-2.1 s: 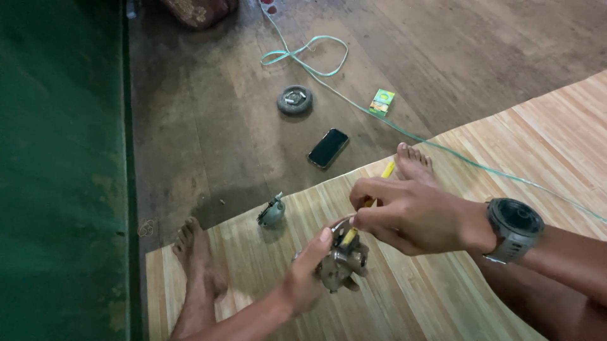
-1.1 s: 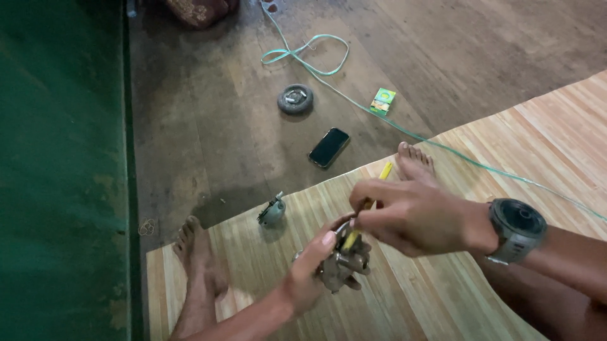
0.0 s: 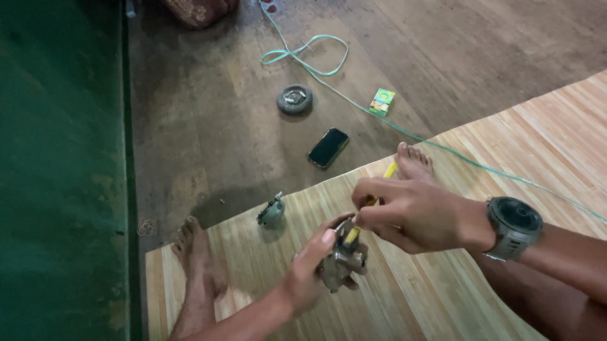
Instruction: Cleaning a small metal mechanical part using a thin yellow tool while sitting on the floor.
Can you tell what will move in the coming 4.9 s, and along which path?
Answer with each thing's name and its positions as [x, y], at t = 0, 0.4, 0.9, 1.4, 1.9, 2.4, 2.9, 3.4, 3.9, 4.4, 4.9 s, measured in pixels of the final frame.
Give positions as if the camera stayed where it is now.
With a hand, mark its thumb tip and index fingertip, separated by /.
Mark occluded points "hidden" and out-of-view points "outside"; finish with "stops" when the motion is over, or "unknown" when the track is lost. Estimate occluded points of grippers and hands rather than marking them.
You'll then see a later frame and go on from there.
thin yellow tool: [371, 201] [368, 207] [363, 216] [370, 204] [365, 215] [372, 204] [366, 214] [370, 205] [365, 214] [366, 209] [362, 216]
left hand: [259, 236]/[305, 233] [290, 240]/[311, 230] [328, 240]/[342, 225] [263, 234]/[307, 234] [317, 238]/[326, 226] [244, 236]/[281, 232] [247, 241]/[271, 233] [264, 277]/[323, 251] [246, 232]/[304, 237] [288, 248]/[278, 236] [327, 239]/[316, 230]
right hand: [372, 228]/[368, 229] [367, 229]/[371, 231] [372, 236]/[370, 241] [371, 230]/[367, 231] [372, 238]/[372, 243] [372, 230]/[368, 232] [372, 235]/[369, 239] [376, 230]/[369, 230] [376, 235]/[368, 240] [373, 234]/[367, 238] [373, 239]/[366, 243]

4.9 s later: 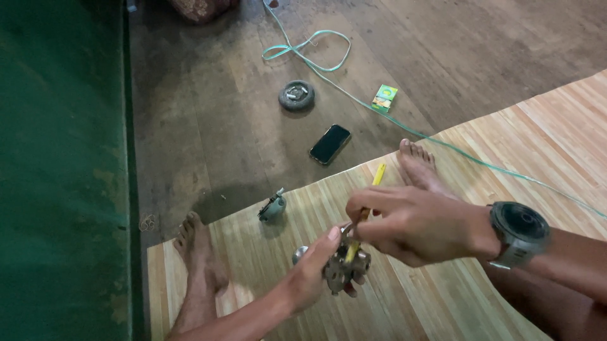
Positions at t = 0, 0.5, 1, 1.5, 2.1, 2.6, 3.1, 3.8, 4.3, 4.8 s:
left hand: [330, 236]/[319, 227] [286, 240]/[258, 219] [228, 238]/[298, 251] [217, 233]/[296, 228] [266, 232]/[317, 233] [231, 231]/[265, 231] [260, 232]/[302, 230] [231, 235]/[282, 230] [250, 240]/[273, 222] [253, 233]/[279, 226]
right hand: [376, 236]/[370, 240] [379, 232]/[372, 236] [380, 241]/[381, 243] [376, 233]/[379, 236] [376, 232]/[371, 233] [375, 246]/[381, 247] [374, 235]/[373, 238] [374, 233]/[373, 235] [377, 241]/[380, 243] [378, 233]/[374, 234]

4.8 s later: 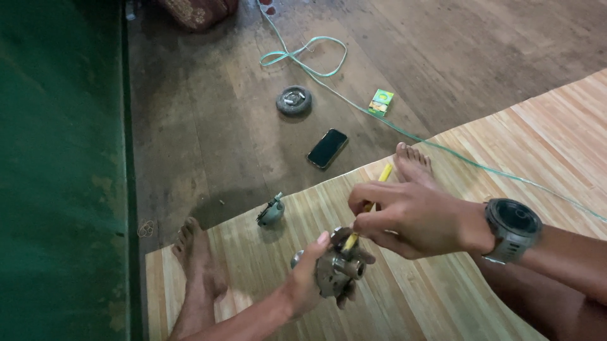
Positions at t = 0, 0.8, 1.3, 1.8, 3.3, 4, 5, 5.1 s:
thin yellow tool: [368, 207] [360, 220] [366, 206] [364, 216] [365, 213] [362, 218] [362, 220] [365, 209]
left hand: [250, 236]/[276, 229] [286, 238]/[298, 228] [209, 233]/[277, 223] [209, 229]/[274, 223] [215, 244]/[277, 234] [230, 240]/[278, 227] [207, 228]/[280, 221] [209, 233]/[277, 223]
right hand: [374, 235]/[369, 235] [368, 245]/[367, 249] [370, 234]/[366, 236] [372, 240]/[371, 245] [379, 235]/[371, 242] [372, 242]/[369, 248] [373, 244]/[369, 248] [370, 236]/[366, 238]

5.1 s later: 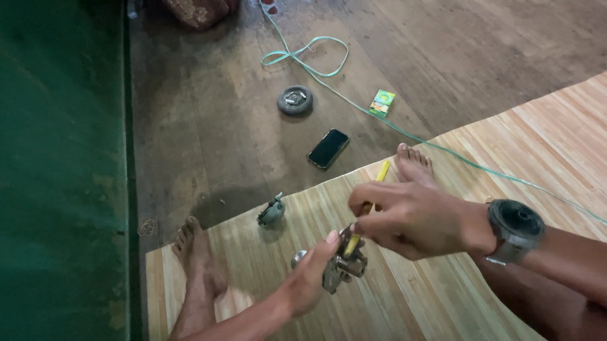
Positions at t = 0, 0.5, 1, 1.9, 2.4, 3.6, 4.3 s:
metal carburetor body: [342, 261] [340, 261] [340, 263] [342, 264] [337, 264] [346, 276] [345, 277]
thin yellow tool: [367, 208] [365, 218] [368, 206] [365, 213] [365, 212] [365, 217] [364, 220]
left hand: [211, 231]/[279, 221] [211, 234]/[272, 220] [226, 237]/[275, 220] [235, 233]/[290, 231] [206, 233]/[280, 222] [328, 234]/[365, 254] [328, 235]/[365, 260]
right hand: [372, 236]/[367, 238] [371, 244]/[370, 248] [373, 233]/[367, 237] [371, 238]/[368, 240] [370, 235]/[369, 239] [371, 242]/[370, 246] [371, 245]/[369, 251]

